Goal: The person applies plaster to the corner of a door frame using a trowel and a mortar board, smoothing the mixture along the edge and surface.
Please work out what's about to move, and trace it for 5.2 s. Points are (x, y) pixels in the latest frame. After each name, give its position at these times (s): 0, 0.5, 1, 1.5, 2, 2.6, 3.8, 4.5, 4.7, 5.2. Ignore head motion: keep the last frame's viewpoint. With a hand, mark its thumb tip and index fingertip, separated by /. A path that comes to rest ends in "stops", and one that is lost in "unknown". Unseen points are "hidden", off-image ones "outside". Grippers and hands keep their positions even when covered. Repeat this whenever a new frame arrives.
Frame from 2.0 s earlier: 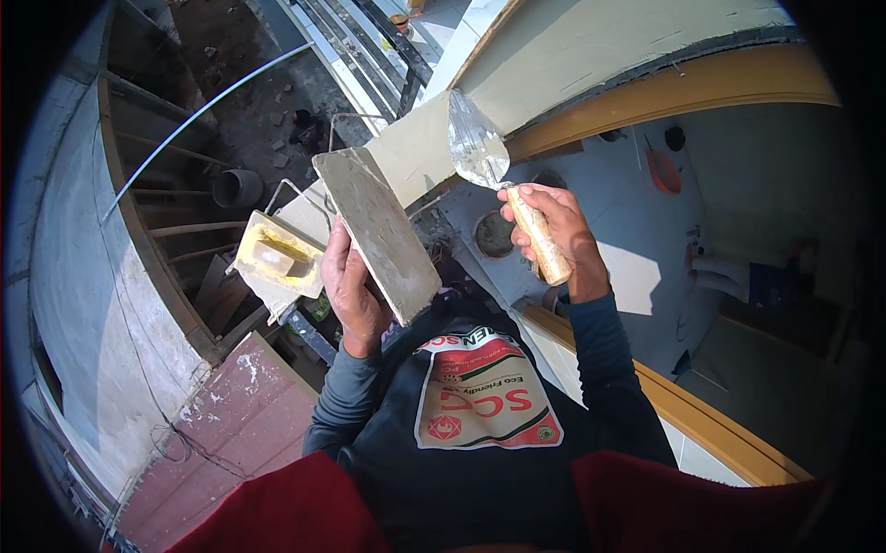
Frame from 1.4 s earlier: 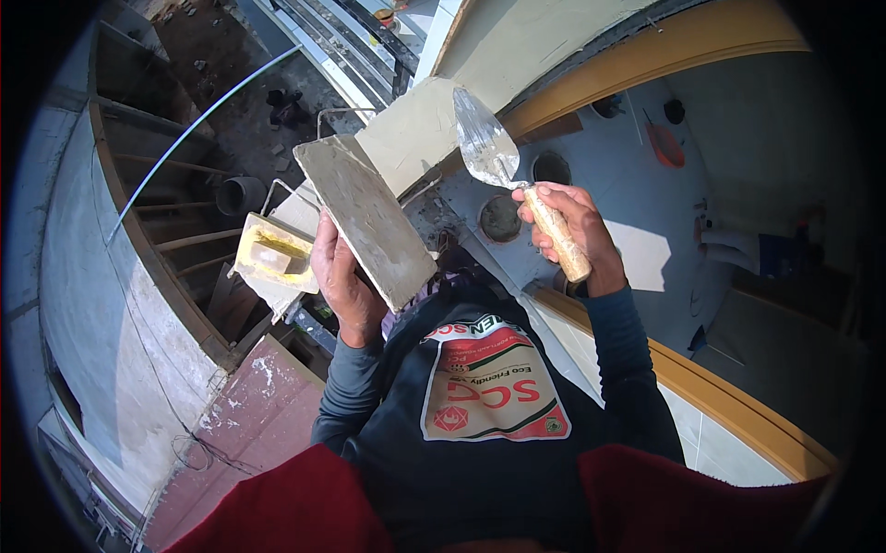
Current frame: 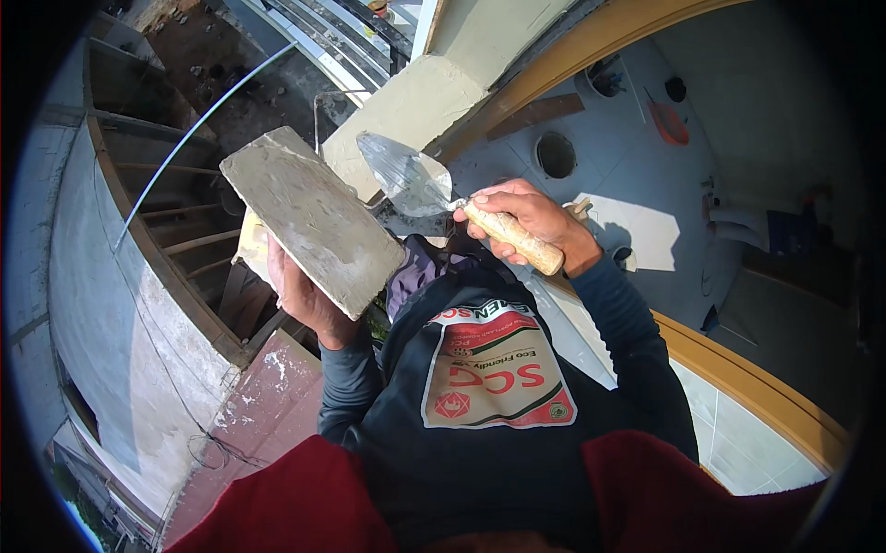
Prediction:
pointed steel trowel with wooden handle: (426, 192) (455, 183) (448, 191) (525, 108) (480, 121) (498, 136) hidden hidden hidden hidden
rectangular plaster-covered mortar board: (313, 221) (310, 226) (307, 226) (319, 251) (327, 285) (369, 202) (355, 190) (345, 207) (346, 204) (337, 216)
left hand: (313, 244)/(298, 222) (310, 247)/(284, 225) (300, 249)/(284, 224) (310, 274)/(306, 249) (307, 307)/(301, 266) (345, 217)/(350, 181) (328, 194)/(348, 158) (323, 215)/(337, 180) (319, 211)/(332, 173) (318, 229)/(325, 197)
right hand: (482, 198)/(461, 219) (522, 188)/(496, 212) (514, 215)/(493, 232) (584, 152)/(579, 135) (555, 149)/(539, 125) (514, 208)/(523, 190) outside outside unknown

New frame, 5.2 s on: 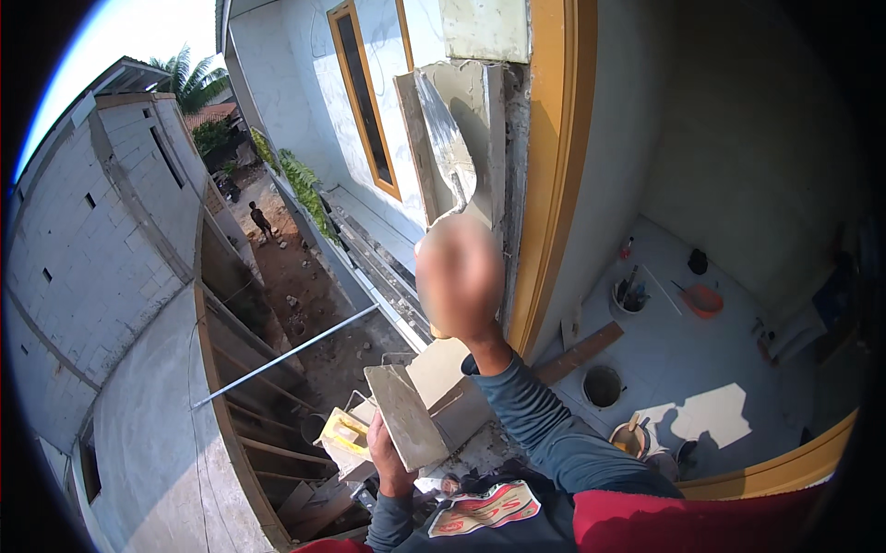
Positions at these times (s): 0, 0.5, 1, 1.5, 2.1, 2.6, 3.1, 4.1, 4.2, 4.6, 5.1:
pointed steel trowel with wooden handle: (457, 169) (518, 278) (525, 336) (563, 328) (537, 362) (493, 362) (523, 361) (527, 389) (525, 401) (532, 342) (533, 339)
rectangular plaster-covered mortar board: (407, 416) (404, 393) (411, 375) (397, 380) (432, 396) (430, 407) (438, 407) (458, 390) (457, 385) (447, 400) (440, 403)
left hand: (394, 421)/(401, 404) (381, 399)/(392, 378) (381, 390)/(397, 363) (374, 398)/(379, 371) (412, 411)/(425, 389) (411, 416)/(415, 397) (423, 414)/(430, 390) (435, 394)/(447, 378) (436, 390)/(451, 375) (421, 402)/(434, 386) (420, 406)/(429, 391)
right hand: (422, 247)/(434, 236) (503, 354)/(514, 332) (526, 400)/(532, 384) (559, 392)/(561, 376) (550, 411)/(553, 396) (496, 405)/(505, 392) (531, 410)/(536, 399) (553, 436)/(554, 415) (552, 444)/(553, 421) (533, 398)/(538, 386) (525, 400)/(533, 387)

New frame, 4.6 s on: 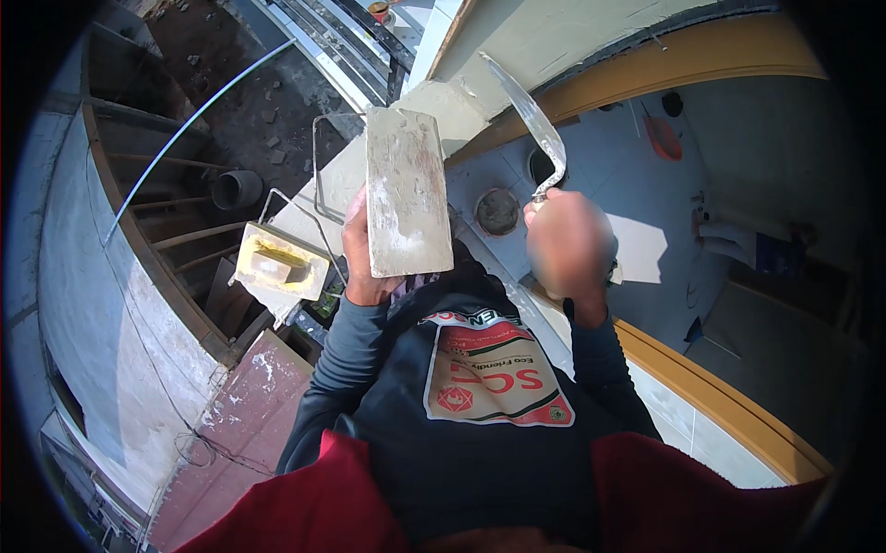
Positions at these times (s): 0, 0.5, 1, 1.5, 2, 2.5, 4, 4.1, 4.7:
pointed steel trowel with wooden handle: (547, 138) (550, 135) (513, 154) (617, 138) (569, 140) (679, 115) hidden hidden (644, 105)
rectangular plaster-covered mortar board: (408, 192) (400, 198) (396, 198) (388, 203) (386, 205) (391, 193) (416, 190) stops
left hand: (370, 197)/(389, 168) (370, 205)/(381, 177) (368, 210)/(378, 179) (356, 209)/(372, 183) (354, 210)/(373, 183) (359, 197)/(379, 171) (382, 184)/(410, 157) (385, 183)/(416, 157) (392, 179)/(428, 157)
right hand: (532, 215)/(539, 199) (522, 216)/(533, 198) (509, 222)/(520, 209) (559, 231)/(574, 205) (548, 225)/(555, 207) (611, 223)/(633, 192) (822, 244)/(816, 207) (815, 246)/(809, 204) (687, 229)/(677, 204)

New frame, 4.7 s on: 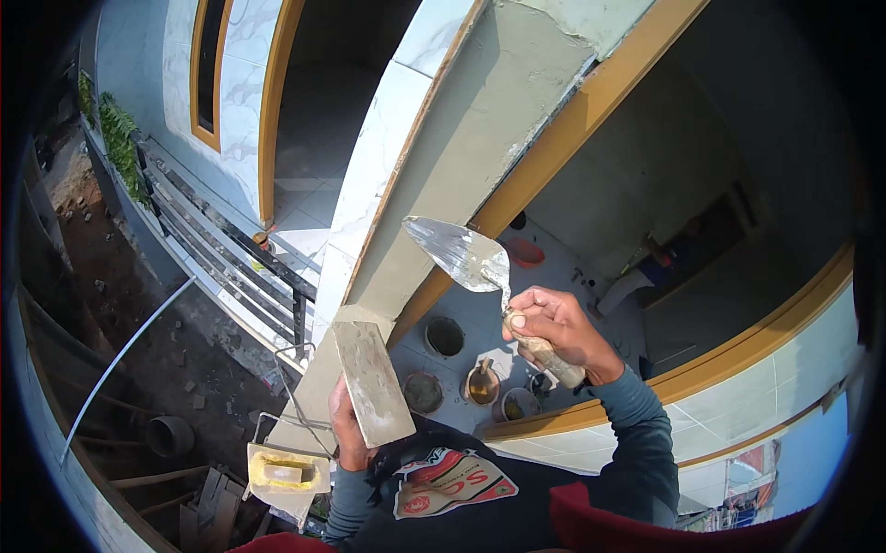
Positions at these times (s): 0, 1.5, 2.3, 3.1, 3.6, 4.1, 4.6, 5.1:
pointed steel trowel with wooden handle: (479, 264) (428, 310) (493, 280) (423, 345) (421, 345) (420, 298) (410, 355) (397, 358)
rectangular plaster-covered mortar board: (374, 383) (371, 400) (357, 403) (339, 408) (342, 417) (363, 432) (342, 429) (329, 428)
left hand: (351, 382)/(366, 359) (352, 406)/(361, 377) (340, 413)/(347, 386) (316, 415)/(317, 395) (327, 428)/(321, 408) (358, 448)/(344, 430) (333, 446)/(324, 427) (309, 445)/(302, 422)
right hand: (532, 307)/(523, 300) (465, 347)/(460, 343) (497, 350)/(499, 332) (450, 387)/(446, 374) (459, 354)/(448, 359) (469, 323)/(449, 327) (444, 378)/(437, 385) (431, 382)/(417, 390)

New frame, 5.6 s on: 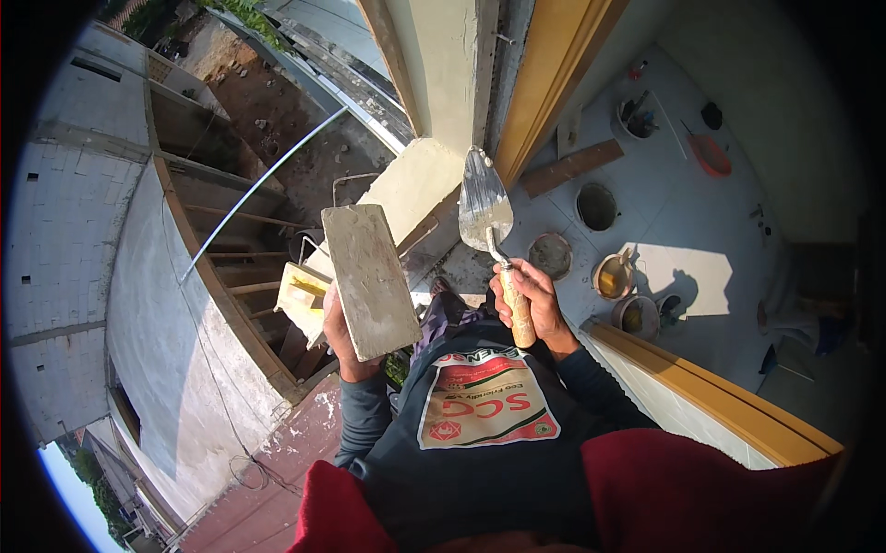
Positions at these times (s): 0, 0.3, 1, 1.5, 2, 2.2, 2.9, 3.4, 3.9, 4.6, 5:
pointed steel trowel with wooden handle: (486, 221) (502, 206) (510, 130) (568, 105) (523, 141) (515, 177) (526, 146) (525, 206) (502, 148) (492, 158) (503, 171)
rectangular plaster-covered mortar board: (370, 281) (378, 276) (396, 266) (399, 267) (404, 264) (402, 267) (387, 272) (382, 272) (389, 266) stops
left hand: (335, 292)/(350, 264) (349, 284)/(366, 257) (365, 271)/(389, 237) (371, 269)/(398, 237) (372, 268)/(400, 239) (374, 269)/(398, 237) (359, 275)/(379, 247) (361, 279)/(372, 253) (357, 276)/(374, 250) (362, 271)/(379, 246) (361, 273)/(380, 246)
right hand: (519, 273)/(499, 270) (505, 276)/(512, 258) (517, 226)/(530, 207) (568, 234)/(587, 210) (524, 227)/(536, 212) (519, 246)/(532, 231) (517, 238)/(536, 218) (554, 266)/(555, 253) (541, 248)/(538, 221) (488, 233)/(507, 214) (511, 237)/(521, 222)

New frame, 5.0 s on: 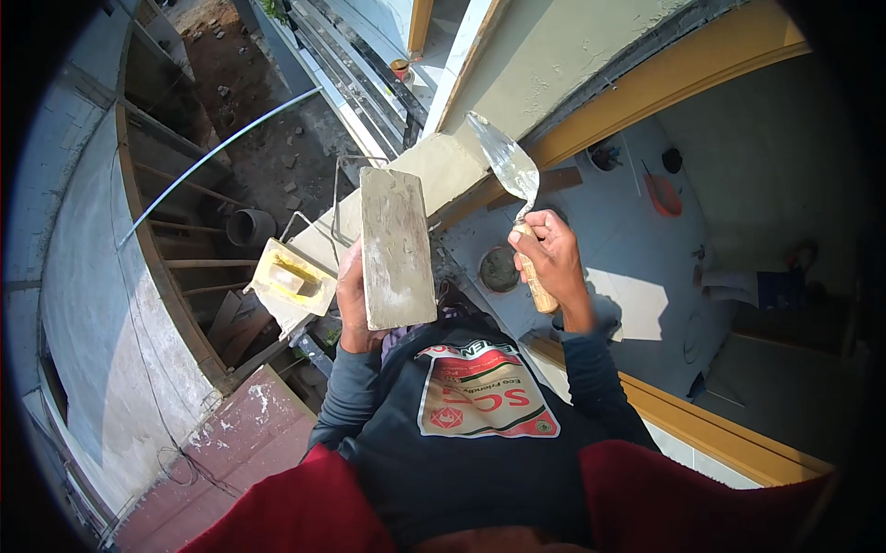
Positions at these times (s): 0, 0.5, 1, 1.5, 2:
pointed steel trowel with wooden handle: (518, 174) (625, 149) (493, 181) (669, 132) (471, 224)
left hand: (363, 250)/(382, 225) (367, 241)/(390, 218) (359, 249)/(375, 226) (369, 241)/(389, 217) (362, 231)/(390, 208)
right hand: (517, 236)/(524, 224) (567, 231)/(585, 215) (490, 240)/(505, 228) (599, 224)/(619, 202) (494, 284)/(501, 266)

